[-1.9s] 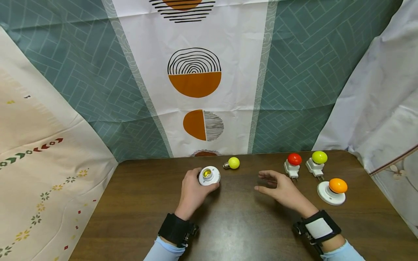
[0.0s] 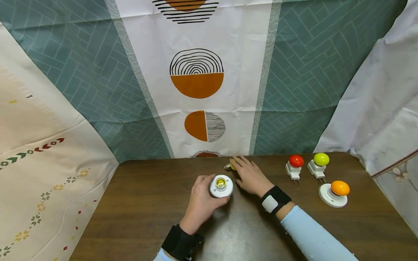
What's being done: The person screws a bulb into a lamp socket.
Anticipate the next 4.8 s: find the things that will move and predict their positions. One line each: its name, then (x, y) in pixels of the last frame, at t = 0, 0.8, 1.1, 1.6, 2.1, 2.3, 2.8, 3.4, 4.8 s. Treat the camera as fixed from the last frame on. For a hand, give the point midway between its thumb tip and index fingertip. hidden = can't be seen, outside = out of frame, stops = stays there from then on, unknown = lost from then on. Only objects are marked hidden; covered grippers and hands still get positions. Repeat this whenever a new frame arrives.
round white lamp socket: (221, 186) (221, 186) (222, 187) (227, 189) (230, 190) stops
small yellow bulb: (233, 165) (245, 178) (251, 177) (255, 173) (251, 170) (247, 173) (239, 181) (235, 184) (235, 182)
left hand: (220, 186) (221, 187) (221, 188) (225, 189) (229, 190) (230, 190) stops
right hand: (231, 171) (241, 179) (246, 176) (252, 174) (249, 170) (245, 175) (235, 183) (231, 186) (231, 181)

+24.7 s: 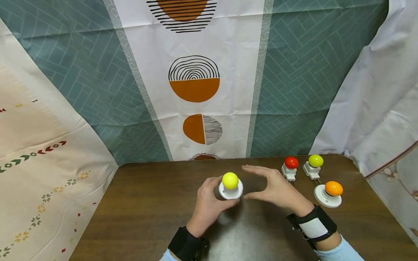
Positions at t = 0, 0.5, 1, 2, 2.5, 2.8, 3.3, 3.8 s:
round white lamp socket: (231, 191) (234, 192) (236, 197) (256, 186) (285, 189) (291, 194) (294, 197) (295, 197)
small yellow bulb: (230, 181) (233, 183) (235, 188) (262, 178) (291, 181) (294, 185) (296, 187) (300, 189)
left hand: (230, 189) (234, 190) (236, 196) (224, 187) (212, 181) stops
right hand: (242, 183) (239, 188) (234, 196) (258, 187) (287, 190) (292, 194) (294, 199) (297, 200)

